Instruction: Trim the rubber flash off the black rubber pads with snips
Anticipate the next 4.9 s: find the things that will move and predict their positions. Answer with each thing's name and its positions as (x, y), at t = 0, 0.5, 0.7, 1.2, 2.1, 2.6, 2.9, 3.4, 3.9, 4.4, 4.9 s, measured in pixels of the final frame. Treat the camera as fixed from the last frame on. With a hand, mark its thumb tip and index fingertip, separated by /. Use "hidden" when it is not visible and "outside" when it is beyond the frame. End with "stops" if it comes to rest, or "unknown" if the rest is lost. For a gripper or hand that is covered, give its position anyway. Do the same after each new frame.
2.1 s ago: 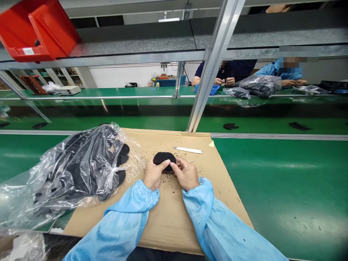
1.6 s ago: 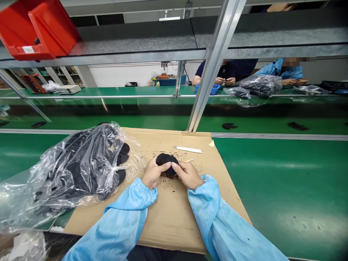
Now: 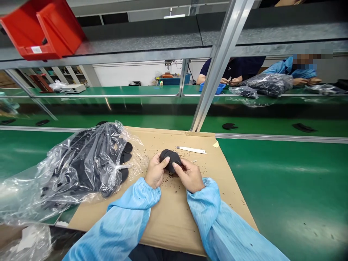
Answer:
black rubber pad: (170, 159) (176, 135) (170, 112) (163, 121) stops
black rubber pad: (229, 126) (229, 126) (229, 126) (229, 126) (224, 126) (225, 146) (163, 160) (164, 156) (165, 159) stops
left hand: (170, 157)/(168, 152) (161, 151)/(158, 149) (160, 152)/(158, 150) (166, 158)/(162, 154) (172, 161)/(166, 157) (173, 162)/(168, 158) (169, 157)/(166, 154) stops
right hand: (175, 163)/(173, 165) (174, 133)/(174, 134) (163, 118)/(166, 112) (175, 162)/(170, 161) (224, 133)/(224, 130) (223, 157)/(225, 146) (173, 179)/(168, 174) (182, 172)/(180, 160) (180, 168)/(180, 157) (178, 168)/(178, 159) (182, 167)/(178, 162)

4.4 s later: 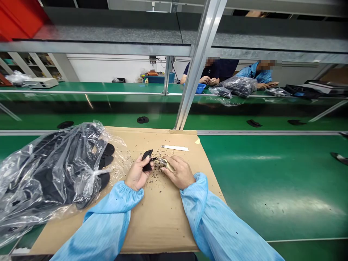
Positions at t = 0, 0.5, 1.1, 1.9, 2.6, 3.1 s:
black rubber pad: (147, 159) (147, 160) (150, 156) (151, 165) (152, 167) (146, 164)
cream-handled snips: (166, 165) (166, 165) (166, 165) (160, 171) (162, 173) (163, 170)
right hand: (162, 168)/(162, 158) (166, 166)/(162, 162) (163, 168)/(161, 160) (158, 175)/(156, 165) (161, 176)/(155, 170) (161, 172)/(156, 166)

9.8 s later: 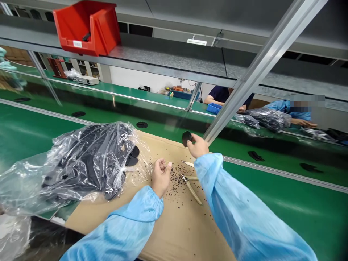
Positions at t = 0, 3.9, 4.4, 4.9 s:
black rubber pad: (187, 138) hidden hidden (166, 137)

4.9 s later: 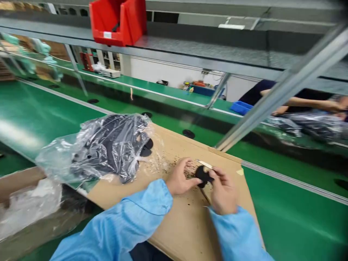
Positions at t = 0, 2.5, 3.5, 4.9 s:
oval black rubber piece: (204, 175) (189, 161) (209, 172) (199, 173)
right hand: (210, 168)/(209, 167) (189, 163)/(186, 167) (211, 174)/(212, 180) (209, 171)/(201, 178)

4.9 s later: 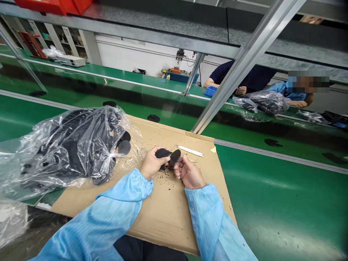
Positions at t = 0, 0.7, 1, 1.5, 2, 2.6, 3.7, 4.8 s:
left hand: (173, 158)/(166, 150) (162, 147)/(158, 146) (162, 147)/(158, 145) (165, 147)/(164, 146) (170, 154)/(166, 146) (171, 155)/(166, 148) (171, 158)/(168, 150) (171, 152)/(172, 153)
right hand: (183, 154)/(177, 162) (173, 159)/(178, 150) (175, 159)/(175, 152) (171, 161)/(175, 155) (173, 159)/(176, 153) (174, 159)/(176, 153) (174, 158)/(172, 162) (174, 161)/(172, 155)

